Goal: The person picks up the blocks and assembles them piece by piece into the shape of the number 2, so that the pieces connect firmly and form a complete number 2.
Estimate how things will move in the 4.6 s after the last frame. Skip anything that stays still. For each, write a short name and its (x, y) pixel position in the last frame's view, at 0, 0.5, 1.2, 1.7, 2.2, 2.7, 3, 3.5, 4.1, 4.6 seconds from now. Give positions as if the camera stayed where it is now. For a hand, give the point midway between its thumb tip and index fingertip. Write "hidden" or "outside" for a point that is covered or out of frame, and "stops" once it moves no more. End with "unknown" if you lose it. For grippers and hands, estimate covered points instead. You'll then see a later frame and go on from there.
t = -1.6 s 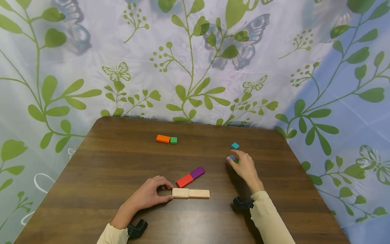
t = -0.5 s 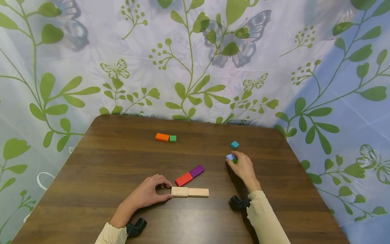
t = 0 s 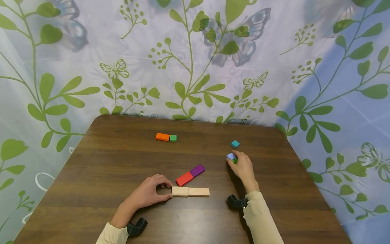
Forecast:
light blue square block: (231, 157) (231, 157) (230, 156) (227, 153) (222, 154) (217, 155) (214, 156) (210, 158) (207, 160) (206, 160)
right hand: (233, 155) (233, 156) (233, 155) (230, 153) (225, 154) (221, 155) (217, 157) (213, 159) (210, 161) (210, 161)

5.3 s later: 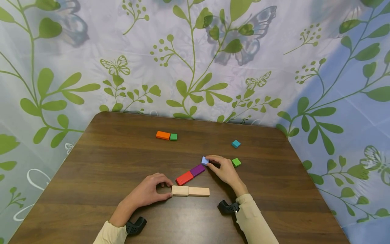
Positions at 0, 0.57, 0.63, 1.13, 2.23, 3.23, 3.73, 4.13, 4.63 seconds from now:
right hand: (209, 162) (209, 162) (209, 163) (209, 163) (212, 160) (223, 156) (227, 156) (232, 155) (235, 157)

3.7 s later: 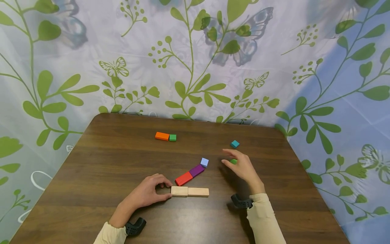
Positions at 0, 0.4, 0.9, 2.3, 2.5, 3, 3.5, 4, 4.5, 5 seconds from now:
right hand: (226, 156) (231, 155) (234, 157) (236, 158) (236, 160) (235, 161) (236, 162) (235, 162) (233, 160) (230, 158)

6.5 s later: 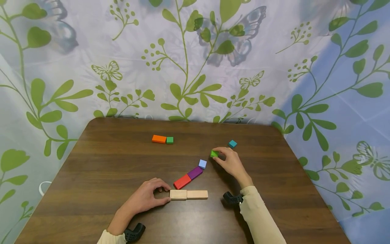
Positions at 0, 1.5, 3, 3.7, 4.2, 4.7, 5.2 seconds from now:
lime green square block: (214, 155) (205, 155) stops
right hand: (216, 154) (207, 155) (206, 156) (209, 153) (214, 151) (220, 147) (227, 143)

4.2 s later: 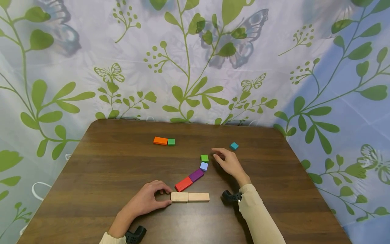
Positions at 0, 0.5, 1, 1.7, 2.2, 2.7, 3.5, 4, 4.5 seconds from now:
right hand: (216, 153) (222, 149) (229, 145) (235, 146) stops

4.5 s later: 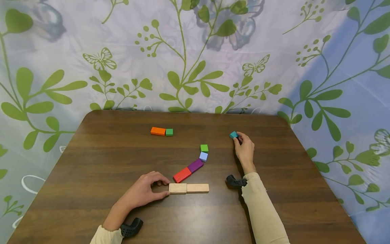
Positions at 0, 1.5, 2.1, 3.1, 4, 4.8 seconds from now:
teal square block: (233, 136) (228, 135) (221, 135) (209, 137) (201, 140) (201, 141)
right hand: (239, 135) (234, 134) (227, 134) (214, 136) (206, 139) (205, 141)

